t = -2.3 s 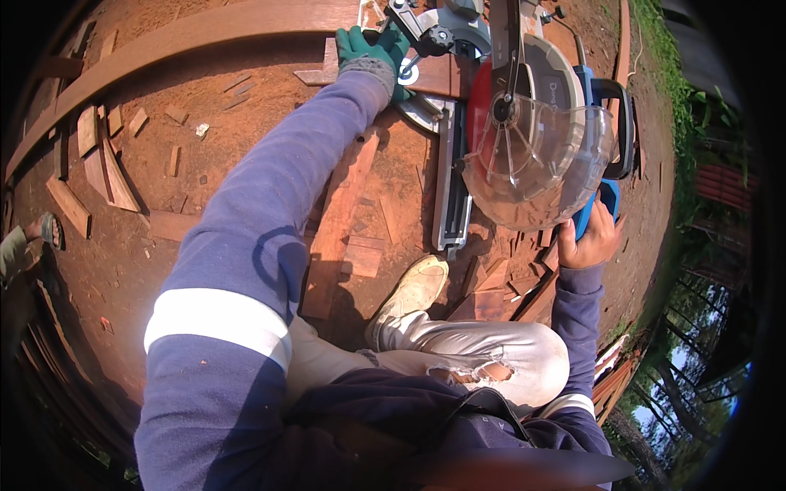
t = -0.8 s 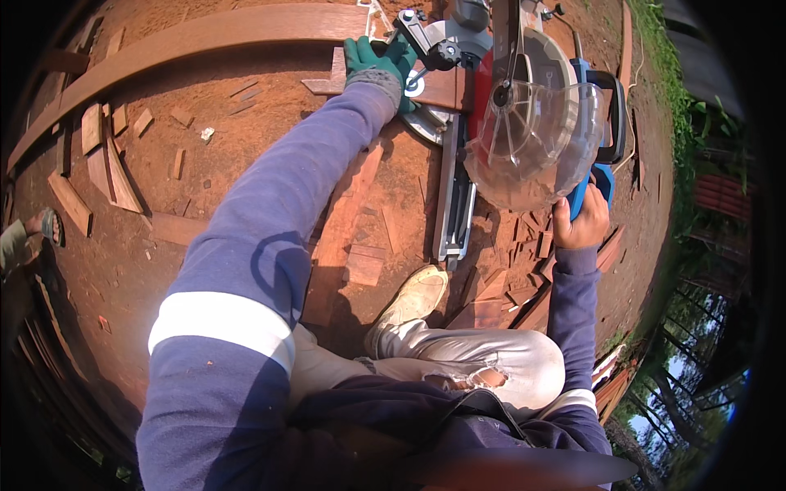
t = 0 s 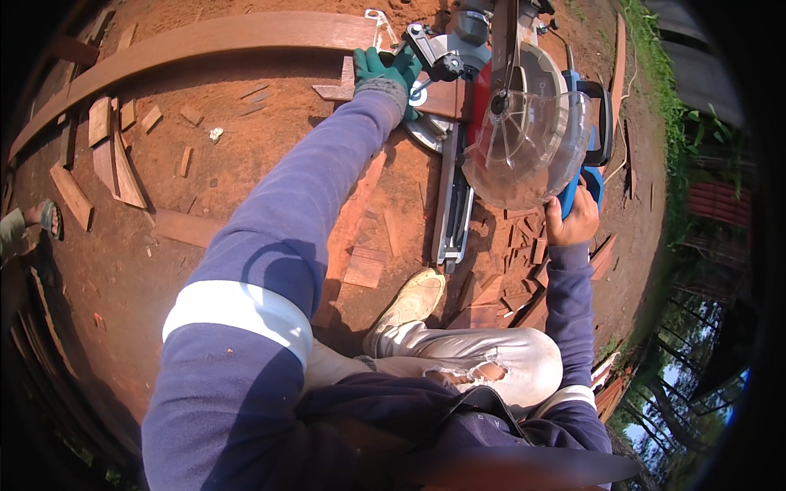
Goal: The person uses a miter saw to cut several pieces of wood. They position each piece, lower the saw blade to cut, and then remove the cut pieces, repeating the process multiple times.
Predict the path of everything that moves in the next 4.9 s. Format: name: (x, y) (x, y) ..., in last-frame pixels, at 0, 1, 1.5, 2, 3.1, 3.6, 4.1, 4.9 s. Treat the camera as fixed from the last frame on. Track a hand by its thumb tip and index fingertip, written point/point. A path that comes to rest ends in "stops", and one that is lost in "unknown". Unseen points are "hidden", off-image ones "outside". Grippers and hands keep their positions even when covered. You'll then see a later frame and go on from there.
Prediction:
miter saw head with blue handle and clear blade guard: (529, 122) (551, 160) (565, 132) (577, 105) (588, 142) (610, 110) stops
left hand: (410, 112)/(419, 61) (381, 112)/(405, 73) (321, 105)/(330, 71) (326, 105)/(325, 79) (386, 150)/(371, 146) stops
right hand: (551, 196)/(566, 183) (626, 234)/(635, 220) unknown

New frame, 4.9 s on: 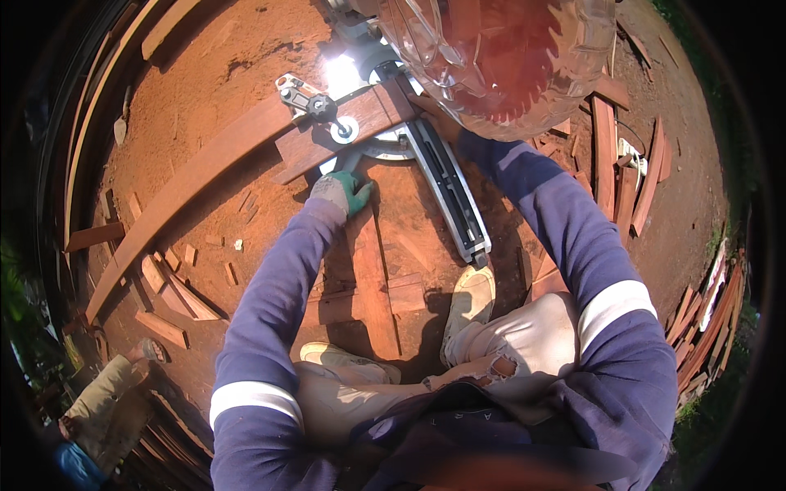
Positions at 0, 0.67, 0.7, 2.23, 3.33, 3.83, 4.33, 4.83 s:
miter saw head with blue handle and clear blade guard: (497, 43) (497, 43) (497, 43) outside (501, 74) (486, 94) (483, 93) (466, 76)
left hand: (369, 188)/(359, 188) (361, 191)/(351, 190) (361, 192)/(350, 191) (348, 154)/(305, 97) (346, 151)/(312, 100) stops
right hand: (422, 111)/(411, 96) (403, 120)/(389, 97) (403, 120)/(388, 95) unknown

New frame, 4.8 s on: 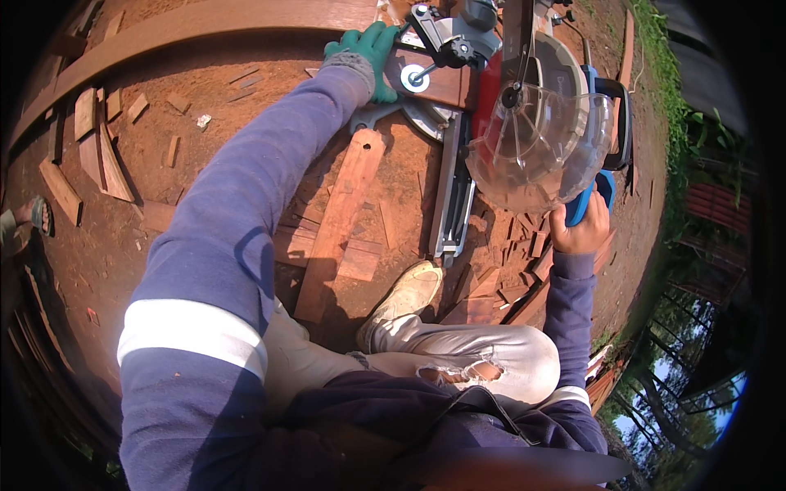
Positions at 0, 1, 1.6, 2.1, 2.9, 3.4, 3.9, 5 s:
miter saw head with blue handle and clear blade guard: (540, 119) (537, 124) (539, 116) (537, 104) (567, 165) (597, 131) (641, 133) (655, 126)
right hand: (558, 202)/(579, 188) (559, 213)/(580, 197) (561, 200)/(579, 188) (559, 188)/(580, 170) (616, 257)/(633, 241) (719, 191)/(719, 183) unknown

